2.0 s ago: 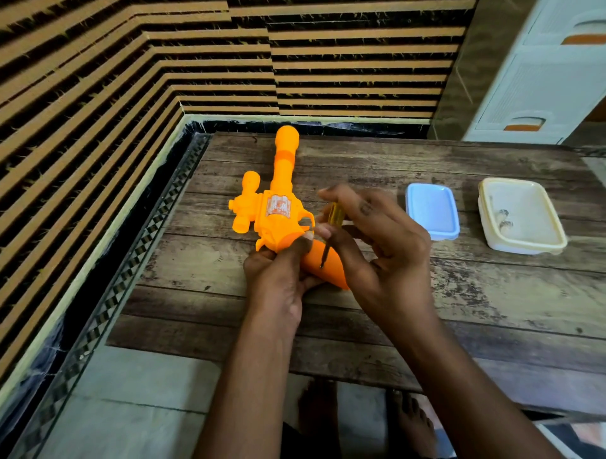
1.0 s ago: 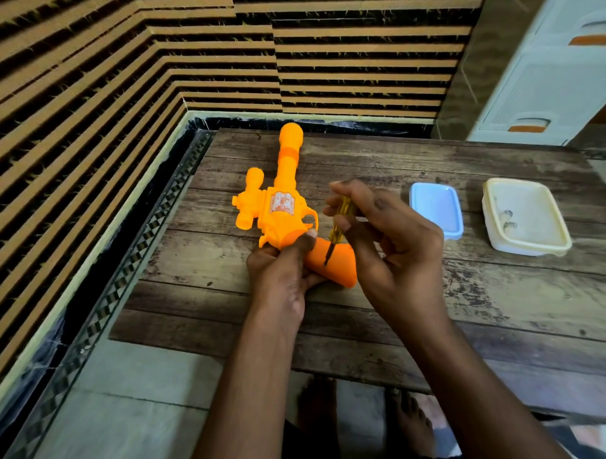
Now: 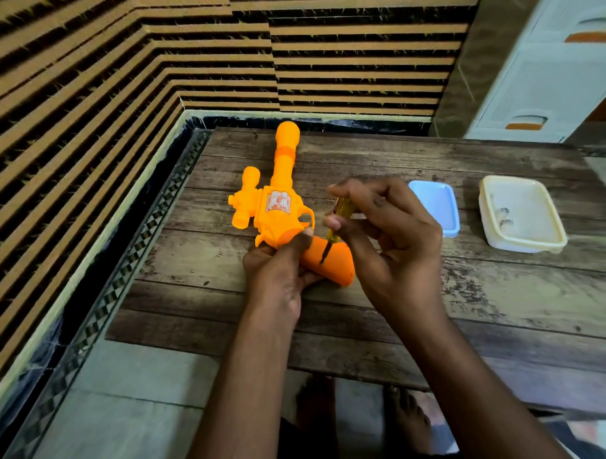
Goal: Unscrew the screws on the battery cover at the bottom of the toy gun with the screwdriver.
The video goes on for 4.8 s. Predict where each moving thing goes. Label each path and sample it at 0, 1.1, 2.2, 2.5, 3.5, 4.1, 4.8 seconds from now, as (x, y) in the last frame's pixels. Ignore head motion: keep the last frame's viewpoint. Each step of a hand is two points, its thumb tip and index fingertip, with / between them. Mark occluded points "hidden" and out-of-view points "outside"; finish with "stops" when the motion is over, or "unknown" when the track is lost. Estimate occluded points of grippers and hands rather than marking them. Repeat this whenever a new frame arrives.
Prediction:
yellow screwdriver: (334, 230) (328, 236) (353, 225) (358, 225) (332, 230) stops
right hand: (338, 214)/(336, 189) (327, 215)/(320, 198) (370, 198)/(368, 185) (375, 198)/(377, 180) (342, 212)/(333, 191) (335, 213)/(325, 197) (344, 217)/(329, 195)

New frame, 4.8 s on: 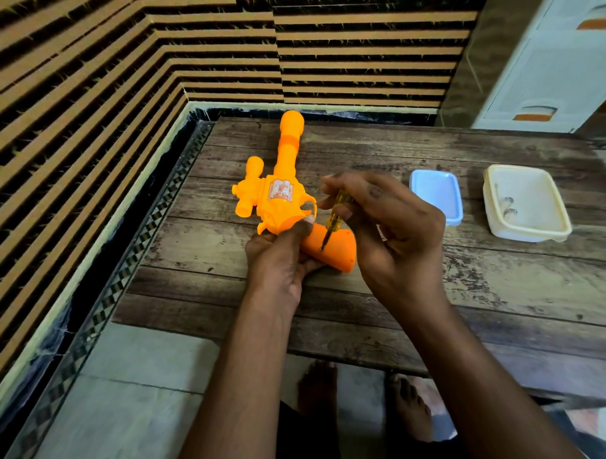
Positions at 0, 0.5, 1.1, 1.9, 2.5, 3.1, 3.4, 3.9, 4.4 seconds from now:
yellow screwdriver: (334, 218) (339, 217) (337, 219) (333, 217) (330, 218) (328, 208) (347, 203) (348, 212) (351, 213)
left hand: (314, 222)/(306, 214) (314, 222)/(308, 214) (315, 222)/(305, 213) (312, 222)/(302, 213) (313, 224)/(305, 216) (317, 223)/(310, 216) (315, 221)/(308, 213) (307, 218)/(295, 215) (299, 222)/(288, 215)
right hand: (347, 203)/(332, 181) (341, 199)/(338, 177) (350, 203)/(336, 176) (345, 203)/(334, 174) (338, 200)/(331, 179) (324, 207)/(334, 197) (347, 198)/(360, 193) (358, 204)/(356, 195) (359, 220)/(362, 204)

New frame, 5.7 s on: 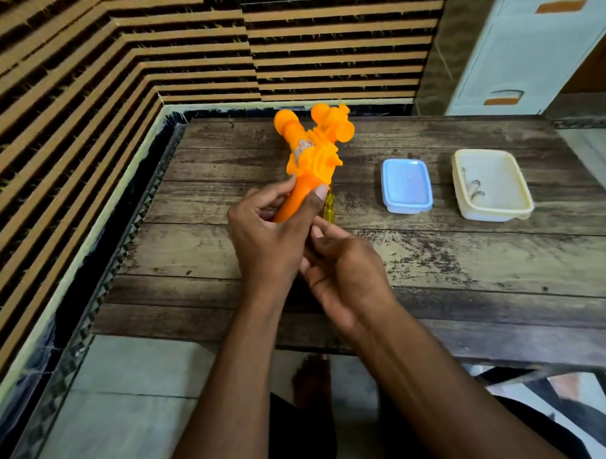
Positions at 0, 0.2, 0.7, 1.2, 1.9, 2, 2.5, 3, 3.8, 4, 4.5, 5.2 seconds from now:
orange toy gun: (312, 159) (307, 156) (307, 155) (315, 164) (318, 166) (317, 165) (316, 164) (318, 166) (271, 157) (250, 177) (246, 194) (247, 194)
yellow screwdriver: (329, 201) (329, 201) (329, 201) (329, 201) (329, 201) (329, 201) (329, 201) (329, 201) (329, 201) (331, 198) (309, 201) (301, 206)
left hand: (318, 187)/(296, 178) (313, 186)/(294, 177) (313, 188)/(294, 181) (324, 193)/(300, 184) (325, 195)/(303, 184) (325, 195)/(302, 185) (324, 194)/(302, 185) (328, 197)/(304, 186) (278, 183)/(276, 196) (254, 200)/(268, 222) (264, 217)/(268, 214) (267, 218)/(270, 216)
right hand: (307, 236)/(290, 213) (299, 244)/(292, 213) (300, 241)/(294, 219) (304, 254)/(295, 225) (304, 253)/(296, 223) (304, 253)/(297, 223) (303, 251)/(297, 223) (307, 258)/(299, 225) (325, 221)/(312, 208) (317, 233)/(314, 228) (335, 201)/(330, 188) (325, 194)/(326, 165)

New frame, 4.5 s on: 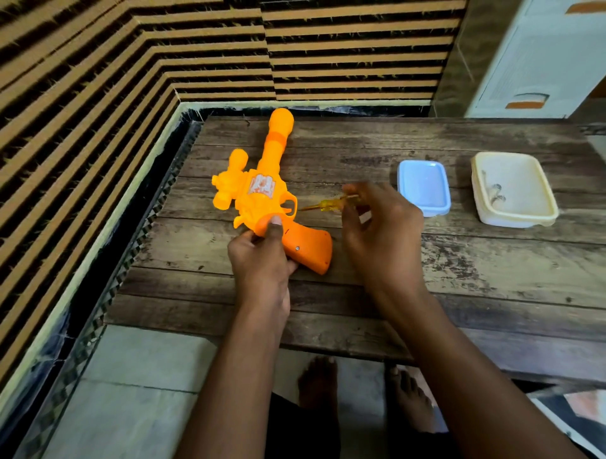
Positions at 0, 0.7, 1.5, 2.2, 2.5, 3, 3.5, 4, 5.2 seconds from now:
orange toy gun: (261, 193) (262, 193) (263, 193) (264, 193) (264, 194) (264, 193) (264, 193) (264, 194) (299, 153)
yellow screwdriver: (330, 203) (327, 210) (314, 216) (314, 213) (313, 215) (321, 215) (317, 214) (324, 212) (336, 204)
left hand: (278, 217)/(282, 215) (282, 218)/(284, 216) (285, 220)/(288, 220) (286, 218)/(289, 217) (285, 218)/(288, 217) (285, 218)/(289, 216) (285, 217)/(288, 217) (286, 216)/(289, 217) (308, 188)/(293, 171)
right hand: (352, 203)/(347, 189) (343, 196)/(345, 166) (315, 198)/(318, 165) (320, 197)/(323, 162) (317, 197)/(321, 173) (334, 195)/(334, 158) (322, 199)/(326, 166) (341, 200)/(338, 164) (326, 229)/(314, 213)

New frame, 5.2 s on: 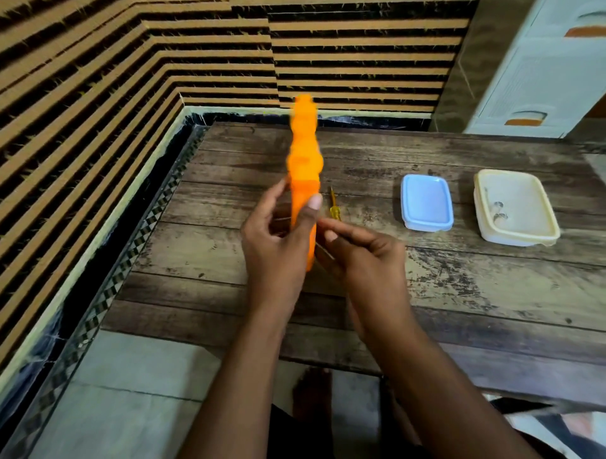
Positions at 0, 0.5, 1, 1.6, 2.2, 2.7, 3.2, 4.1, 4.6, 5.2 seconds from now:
orange toy gun: (305, 163) (338, 170) (340, 171) (349, 177) (350, 179) (350, 178) (350, 178) (340, 176) (352, 169) (354, 172)
left hand: (313, 198)/(298, 180) (340, 206)/(320, 183) (342, 209)/(321, 186) (350, 217)/(329, 189) (352, 218)/(332, 189) (351, 217)/(331, 186) (351, 217)/(330, 188) (346, 208)/(323, 184) (356, 212)/(339, 184) (356, 212)/(340, 184)
right hand: (328, 238)/(317, 222) (329, 253)/(325, 231) (327, 257)/(324, 236) (329, 264)/(323, 237) (329, 260)/(323, 239) (331, 264)/(324, 238) (331, 263)/(324, 237) (338, 245)/(332, 234) (334, 248)/(328, 235) (332, 241)/(318, 222)

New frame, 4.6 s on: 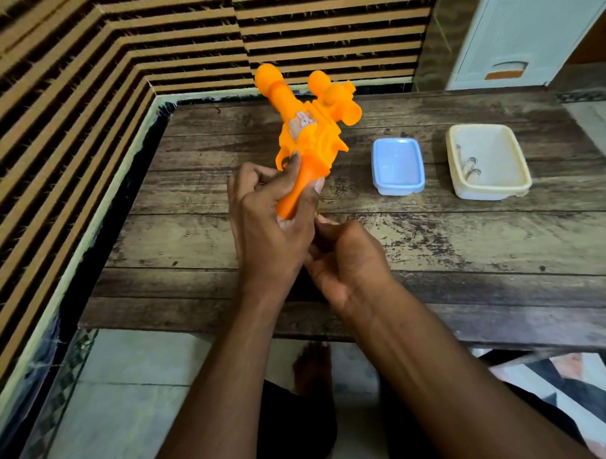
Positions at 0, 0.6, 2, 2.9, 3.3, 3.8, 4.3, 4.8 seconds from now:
orange toy gun: (309, 135) (311, 138) (240, 166) (239, 172) stops
yellow screwdriver: (310, 196) (310, 196) (310, 196) (307, 185) (293, 195) (285, 197) (284, 199) (289, 196)
left hand: (318, 181)/(298, 153) (317, 180)/(299, 153) (247, 208)/(253, 201) (250, 212)/(256, 206) (250, 212)/(260, 207) (252, 211)/(262, 205) (252, 214)/(262, 209) (251, 213)/(260, 209)
right hand: (303, 221)/(293, 208) (299, 214)/(281, 195) (319, 204)/(308, 196) (322, 169)/(323, 130) (305, 180)/(307, 140) (288, 182)/(293, 139) (289, 184)/(284, 157) (299, 177)/(296, 142)

